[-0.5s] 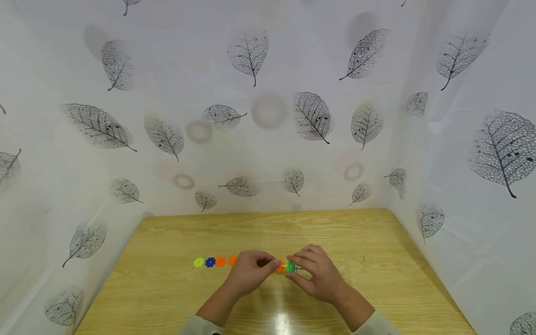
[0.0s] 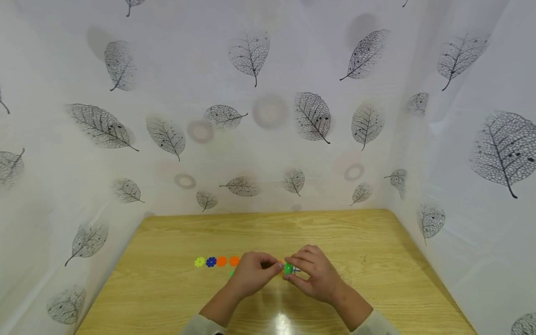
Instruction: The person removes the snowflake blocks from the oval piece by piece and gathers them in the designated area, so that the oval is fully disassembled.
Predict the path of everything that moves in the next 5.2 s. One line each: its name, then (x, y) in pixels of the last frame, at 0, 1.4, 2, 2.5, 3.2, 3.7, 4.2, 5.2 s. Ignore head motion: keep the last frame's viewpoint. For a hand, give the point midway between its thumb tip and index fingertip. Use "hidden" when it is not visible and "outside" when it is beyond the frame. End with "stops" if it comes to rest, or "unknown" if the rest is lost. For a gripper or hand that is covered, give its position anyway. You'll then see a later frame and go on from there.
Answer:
multicolored chain of interlocked snowflake blocks: (282, 266) (284, 264) (265, 264) stops
green snowflake block: (288, 269) (276, 262) (256, 254) (240, 254) (222, 254) (209, 255) (198, 256) (188, 262)
left hand: (283, 268) (273, 261) (251, 255) (237, 254) (219, 254) (205, 254) (192, 255) (181, 263)

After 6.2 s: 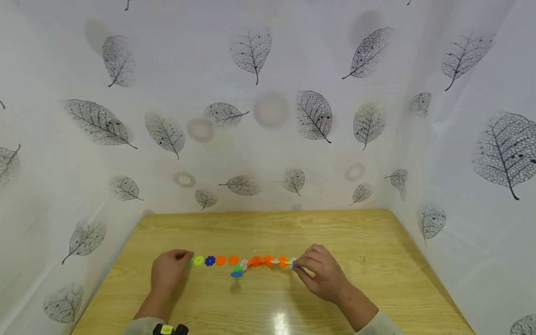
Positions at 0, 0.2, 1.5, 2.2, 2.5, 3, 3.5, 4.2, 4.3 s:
multicolored chain of interlocked snowflake blocks: (263, 262) (263, 261) (279, 263) (274, 265) (273, 266) (273, 266) (273, 265) (264, 266) (264, 266)
left hand: (189, 254) (200, 250) (274, 260) (287, 269) (288, 271) (286, 271) (284, 269) (280, 267) (279, 267)

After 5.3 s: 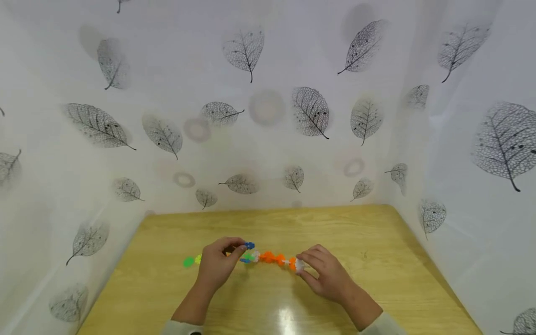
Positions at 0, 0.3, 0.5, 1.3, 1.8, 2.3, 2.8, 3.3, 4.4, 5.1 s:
light blue snowflake block: (249, 246) (236, 248) (231, 256) (231, 268) stops
white snowflake block: (299, 265) (300, 264) (301, 265) (300, 266) (299, 267) (298, 267) (297, 267) (294, 267) (288, 269) (284, 265)
left hand: (246, 248) (232, 249) (228, 256) (228, 265) (227, 265) (232, 255) (248, 254) (267, 259) (288, 271) (281, 268)
right hand: (295, 266) (296, 266) (296, 267) (294, 267) (294, 267) (293, 267) (292, 268) (289, 269) stops

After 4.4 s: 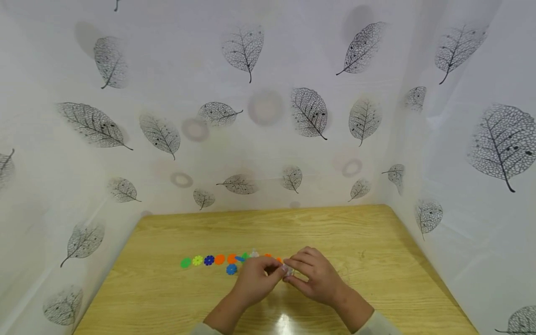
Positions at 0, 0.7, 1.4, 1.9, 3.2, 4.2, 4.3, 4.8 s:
white snowflake block: (286, 270) (283, 266) (280, 266) (259, 251) (219, 268) stops
left hand: (287, 272) (280, 268) (276, 268) (254, 253) (215, 267) (214, 268) (214, 267) (226, 262)
right hand: (283, 272) (286, 272) (286, 272) (295, 270) stops

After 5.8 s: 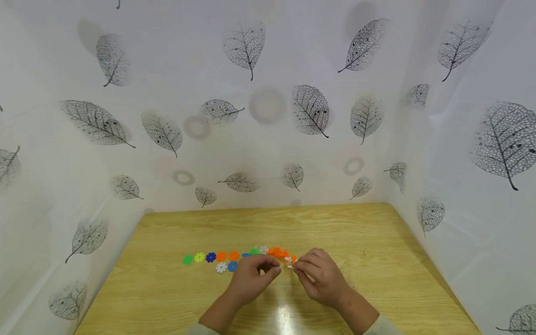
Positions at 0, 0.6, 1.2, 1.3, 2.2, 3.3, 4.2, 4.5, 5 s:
white snowflake block: (291, 266) (286, 268) (285, 268) (286, 267) (283, 265) (236, 252) (212, 263) stops
left hand: (280, 270) (287, 271) (285, 271) (285, 271) (282, 267) (235, 254) (206, 262) (204, 266) (204, 267)

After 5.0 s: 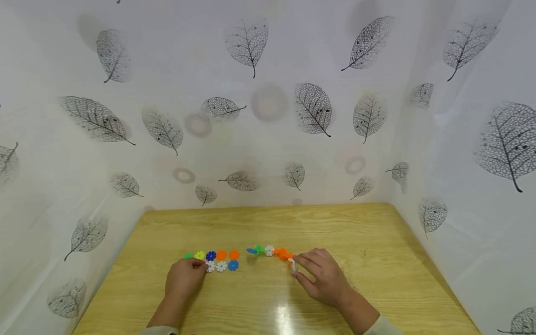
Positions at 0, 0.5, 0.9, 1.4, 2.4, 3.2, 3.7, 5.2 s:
white snowflake block: (293, 266) (293, 266) (291, 266) (290, 268) (286, 272) (282, 270) (267, 260) (204, 266)
left hand: (204, 266) (207, 264) (228, 264) (255, 270) (287, 274) (279, 270) (265, 263) (199, 267)
right hand: (291, 267) (290, 267) (289, 267) (287, 269) (282, 274) (286, 272) (291, 272) (291, 272)

